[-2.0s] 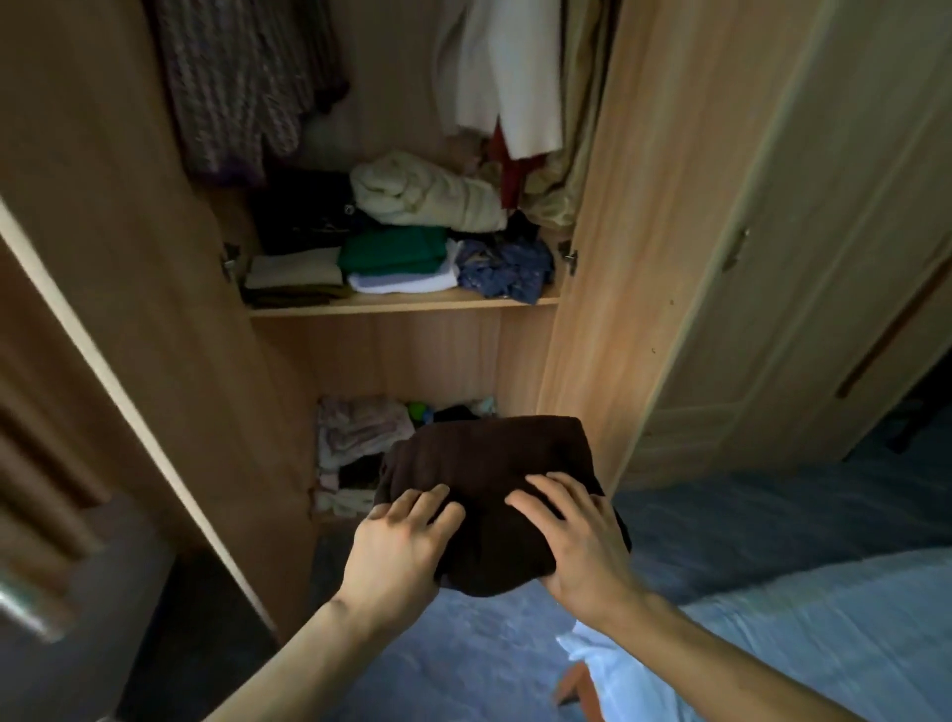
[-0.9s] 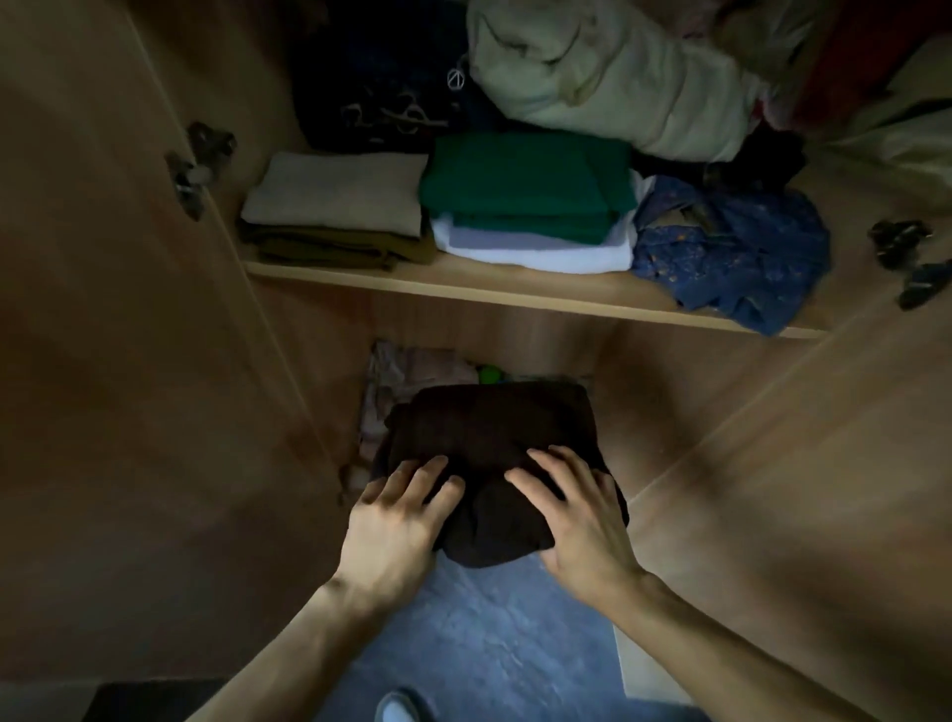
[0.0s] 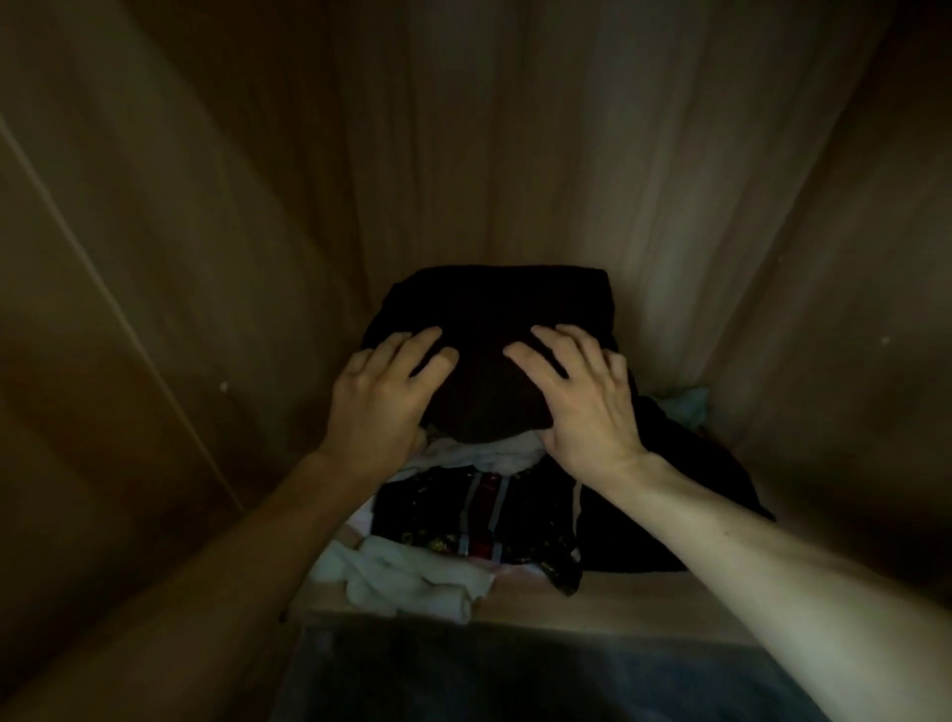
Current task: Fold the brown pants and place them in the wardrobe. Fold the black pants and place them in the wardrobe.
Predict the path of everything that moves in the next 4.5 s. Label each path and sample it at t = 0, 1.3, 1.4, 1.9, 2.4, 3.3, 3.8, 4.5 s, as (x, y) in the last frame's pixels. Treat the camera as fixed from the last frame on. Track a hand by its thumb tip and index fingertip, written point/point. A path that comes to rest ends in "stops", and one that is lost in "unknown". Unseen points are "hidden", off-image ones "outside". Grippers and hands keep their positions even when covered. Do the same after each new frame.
brown pants: (488, 345) (490, 493) (491, 491) (502, 477) (502, 477) (502, 477) (502, 477) hidden
left hand: (413, 426)/(448, 360) (494, 551)/(478, 469) (494, 553)/(477, 469) (514, 453)/(498, 422) unknown
right hand: (537, 433)/(513, 347) (486, 503)/(489, 467) (486, 505)/(491, 467) (573, 447)/(571, 419) unknown

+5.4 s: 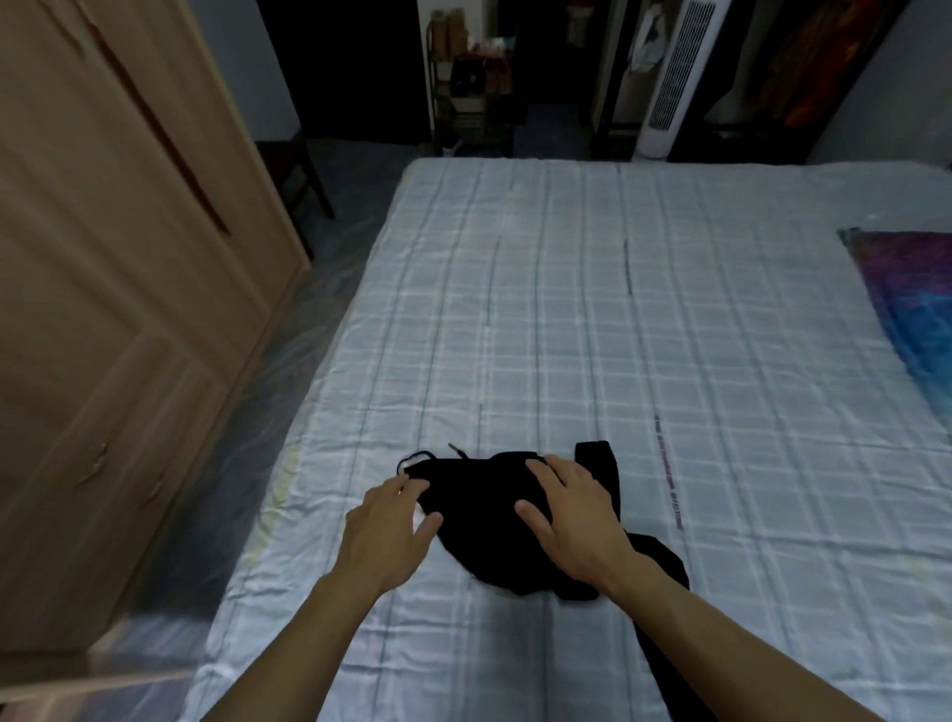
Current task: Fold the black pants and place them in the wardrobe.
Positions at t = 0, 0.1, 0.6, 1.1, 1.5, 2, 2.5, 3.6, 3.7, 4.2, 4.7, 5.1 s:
black drawstring pants: (528, 536) (528, 536) (528, 536) (518, 524) (518, 524) (517, 497) (555, 504) outside outside hidden hidden hidden
left hand: (437, 510)/(425, 477) (434, 497)/(424, 469) (437, 464)/(436, 454) (432, 488)/(431, 461) (414, 509)/(422, 489) (412, 458)/(422, 441) (420, 371)/(427, 365) (109, 512)/(108, 494) (102, 509)/(100, 493) unknown
right hand: (524, 497)/(531, 456) (520, 482)/(531, 451) (511, 454)/(516, 434) (514, 487)/(519, 453) (521, 475)/(526, 459) (559, 478)/(562, 471) (593, 477)/(604, 469) (634, 625)/(682, 678) (682, 621)/(734, 687) outside unknown

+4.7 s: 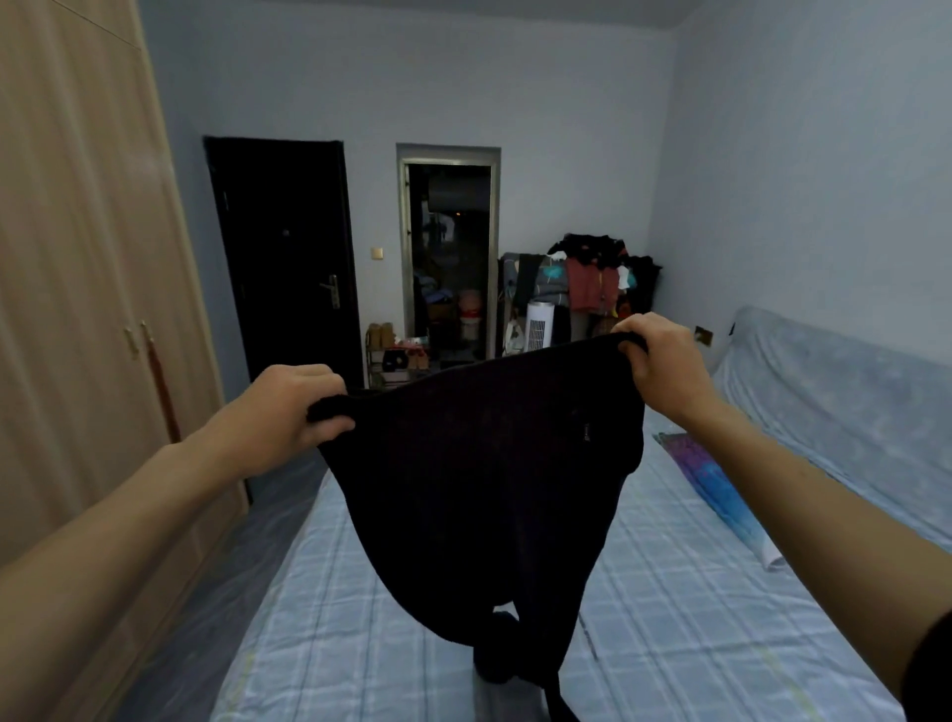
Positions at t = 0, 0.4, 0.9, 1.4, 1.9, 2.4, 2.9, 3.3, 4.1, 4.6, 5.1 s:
black drawstring pants: (491, 499) (489, 510) (483, 563) (474, 530) (492, 368) (446, 344) (420, 479) (440, 533) (459, 511) (465, 508) (510, 500)
left hand: (345, 425)/(346, 411) (339, 372)/(327, 374) (330, 417)/(318, 410) (321, 409)/(335, 398) (267, 143)/(263, 105) (242, 126)/(243, 111) (331, 342)/(318, 355) (432, 397)/(418, 398) (410, 456)/(388, 375) (415, 394)/(421, 350) (460, 399)/(468, 350)
right hand: (630, 343)/(615, 338) (646, 388)/(630, 386) (602, 471)/(631, 471) (610, 410)/(605, 406) (650, 166)/(645, 162) (622, 146)/(617, 138) (511, 350)/(531, 352) (439, 389)/(447, 384) (473, 383)/(467, 360) (511, 397)/(511, 359) (549, 389)/(559, 367)

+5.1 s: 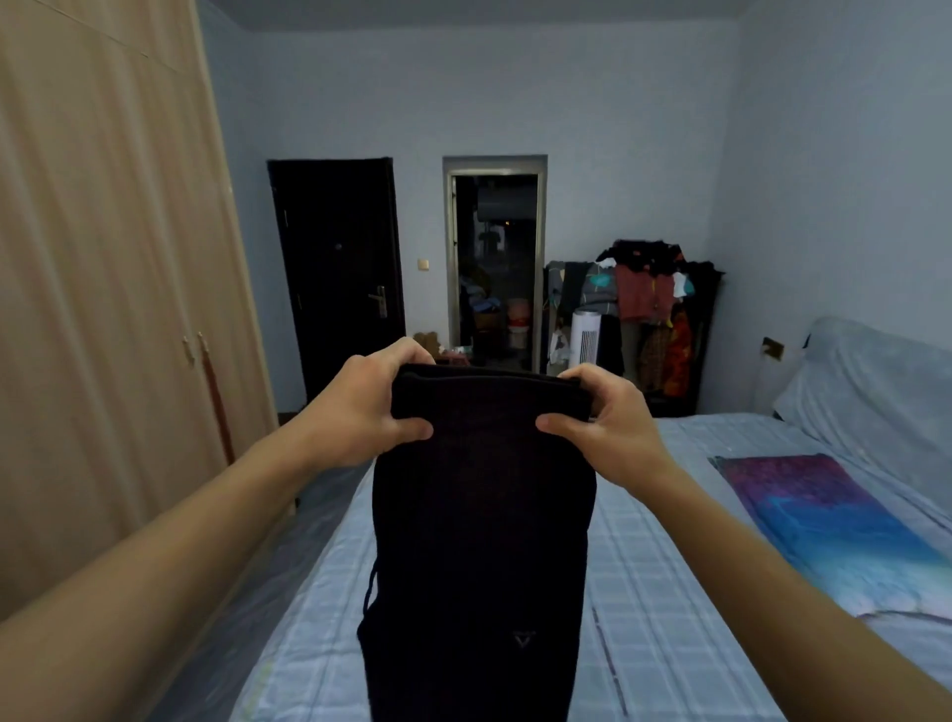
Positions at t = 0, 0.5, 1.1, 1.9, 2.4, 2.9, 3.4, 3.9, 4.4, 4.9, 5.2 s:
black drawstring pants: (480, 551) (480, 470) (470, 322) outside outside (515, 700) (507, 627) (509, 633) (506, 671) (509, 716) (508, 710)
left hand: (431, 431)/(439, 377) (444, 398)/(450, 368) (434, 236)/(428, 211) outside outside (473, 682)/(468, 652) (478, 585)/(476, 569) (486, 598)/(478, 585) (498, 637)/(489, 609) (502, 658)/(493, 632) outside
right hand: (538, 422)/(549, 396) (523, 392)/(529, 375) (511, 231)/(523, 214) outside outside (563, 666)/(560, 646) (537, 579)/(537, 569) (529, 600)/(538, 583) (510, 632)/(518, 605) (507, 649)/(517, 624) outside

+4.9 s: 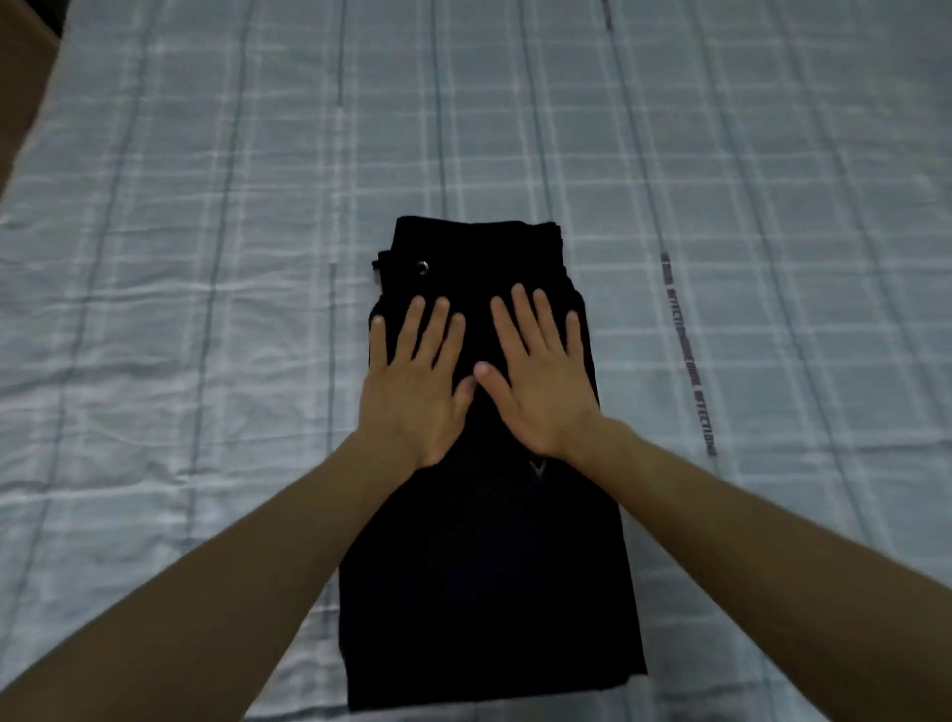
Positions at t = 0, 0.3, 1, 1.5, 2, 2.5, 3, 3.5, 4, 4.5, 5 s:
black drawstring pants: (485, 476) (483, 464) (480, 461) (476, 386) (480, 317) (477, 321) (476, 322) (474, 313) (417, 448) hidden hidden
left hand: (470, 372)/(449, 316) (459, 564)/(442, 490) (397, 712)/(429, 640) (390, 400)/(391, 390) (399, 229)/(388, 220) (461, 326)/(442, 274) (461, 448)/(442, 365) (402, 409)/(432, 368) (238, 479)/(282, 401) unknown
right hand: (482, 362)/(503, 301) (527, 585)/(536, 506) (557, 675)/(529, 596) (567, 393)/(564, 381) (550, 230)/(549, 210) (494, 322)/(509, 263) (505, 425)/(519, 346) (555, 414)/(532, 356) (562, 401)/(528, 335) unknown

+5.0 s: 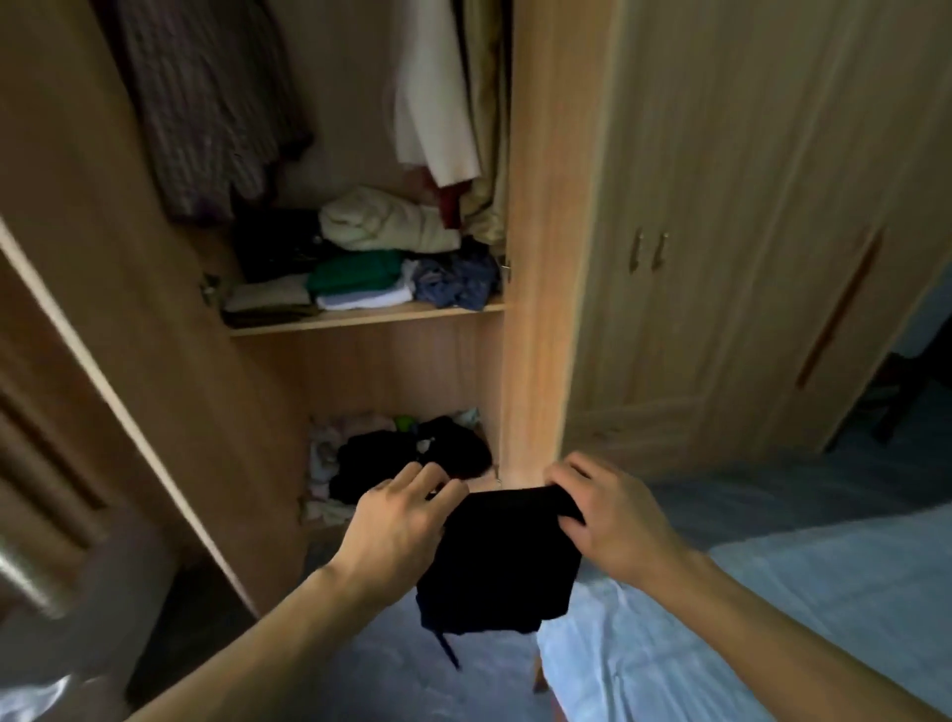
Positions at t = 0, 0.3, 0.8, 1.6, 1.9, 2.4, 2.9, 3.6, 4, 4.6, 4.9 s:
black drawstring pants: (498, 558) (338, 514) (342, 439) (356, 410) (365, 435) (375, 456) (370, 449) (374, 464) stops
left hand: (437, 531)/(456, 501) (287, 494)/(303, 465) (294, 441)/(309, 411) (331, 423)/(339, 396) (346, 436)/(353, 420) (360, 446)/(365, 438) (353, 434)/(357, 427) (376, 457)/(371, 454) (373, 456)/(369, 442) (371, 465)/(368, 455) (369, 465)/(366, 452)
right hand: (561, 528)/(550, 492) (400, 481)/(386, 452) (382, 412)/(371, 393) (379, 396)/(371, 383) (387, 422)/(381, 411) (391, 436)/(387, 429) (388, 430)/(384, 421) (381, 454)/(383, 445) (377, 461)/(380, 447) stops

